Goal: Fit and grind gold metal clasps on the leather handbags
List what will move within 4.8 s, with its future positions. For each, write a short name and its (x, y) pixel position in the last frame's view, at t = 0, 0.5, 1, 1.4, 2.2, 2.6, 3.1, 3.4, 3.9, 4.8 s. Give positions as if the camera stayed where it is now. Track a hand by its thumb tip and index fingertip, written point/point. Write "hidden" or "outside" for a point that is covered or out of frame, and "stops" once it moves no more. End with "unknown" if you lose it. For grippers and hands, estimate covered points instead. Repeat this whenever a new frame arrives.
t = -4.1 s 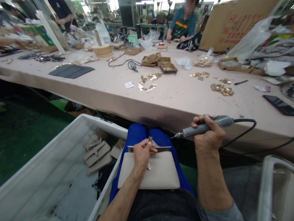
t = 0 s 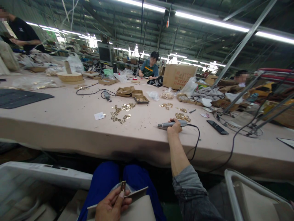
beige leather handbag: (133, 211) (134, 211) (133, 211) (132, 211) outside stops
gray corded rotary tool: (172, 124) (172, 124) (172, 124) (173, 125) (152, 173) (148, 175) (148, 174) (149, 174) (149, 175) (139, 190)
left hand: (127, 189)/(124, 186) (127, 189)/(124, 186) (127, 189)/(125, 186) (126, 188)/(125, 185) (123, 194)/(129, 191) (123, 196)/(129, 190) (124, 195)/(129, 188) (127, 193)/(130, 192) (127, 192)/(130, 193) (126, 195)/(129, 191)
right hand: (174, 119)/(177, 122) (174, 119)/(177, 122) (175, 118)/(177, 122) (176, 119)/(178, 122) (147, 164)/(152, 163) (144, 165)/(147, 164) (144, 163)/(147, 163) (144, 164)/(147, 163) (145, 165)/(148, 164) (129, 181)/(130, 185)

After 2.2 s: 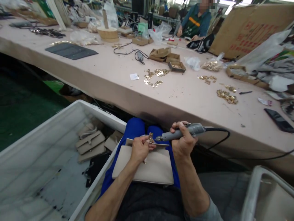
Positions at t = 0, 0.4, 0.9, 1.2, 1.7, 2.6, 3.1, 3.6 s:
gray corded rotary tool: (182, 132) (178, 132) (177, 132) (178, 132) (179, 133) (172, 137) (164, 136) (153, 137)
left hand: (150, 140)/(154, 139) (150, 141)/(154, 139) (150, 141)/(155, 138) (153, 140)/(155, 140) (154, 139)/(155, 141) (153, 141)/(155, 139) (152, 141)/(153, 142) (150, 140)/(148, 144)
right hand: (180, 124)/(183, 125) (176, 123)/(178, 124) (176, 123)/(178, 124) (176, 123)/(178, 124) (177, 124)/(179, 125) (164, 129)/(164, 132) (153, 132)/(154, 134) (137, 142)/(143, 140)

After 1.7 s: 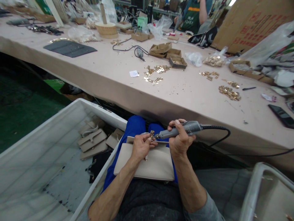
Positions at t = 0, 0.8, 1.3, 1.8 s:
gray corded rotary tool: (180, 130) (173, 135) (165, 133) (153, 134)
left hand: (154, 137)/(156, 138) (153, 138)/(155, 137) (153, 138)/(154, 140) (151, 137)/(149, 141)
right hand: (178, 121)/(180, 122) (164, 126)/(164, 129) (153, 130)/(155, 132) (138, 139)/(143, 137)

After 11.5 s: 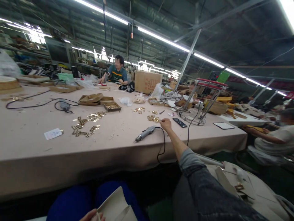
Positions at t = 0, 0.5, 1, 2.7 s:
gold metal clasp: (159, 120) (155, 121) (139, 151) outside
right hand: (161, 122)/(161, 123) (156, 117)/(158, 119) (139, 151)/(138, 145) (94, 214)/(94, 209)

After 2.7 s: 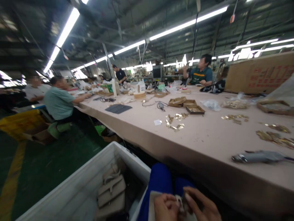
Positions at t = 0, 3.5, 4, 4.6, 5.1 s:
beige leather handbag: (156, 210) outside outside stops
gold metal clasp: (185, 201) (176, 198) (186, 197) stops
left hand: (181, 193)/(175, 193) (175, 195)/(176, 203) (182, 201)/(186, 198) (186, 198)/(186, 198) (185, 195)/(187, 199)
right hand: (184, 190)/(182, 187) (180, 192)/(181, 199) (186, 189)/(187, 196) (188, 193)/(186, 195) (187, 196)/(186, 199)

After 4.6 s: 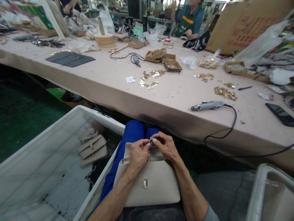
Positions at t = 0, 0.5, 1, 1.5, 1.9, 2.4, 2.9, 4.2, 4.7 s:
beige leather handbag: (147, 179) (146, 180) (144, 180) (144, 180) (145, 181) (145, 181) (144, 170) hidden hidden
right hand: (153, 140)/(151, 141) (152, 141)/(151, 144) (151, 141)/(151, 146) (151, 139)/(151, 146) (151, 137)/(152, 146) (150, 140)/(152, 144) (148, 135)/(150, 144) (146, 89)/(149, 89) (147, 88)/(150, 87)

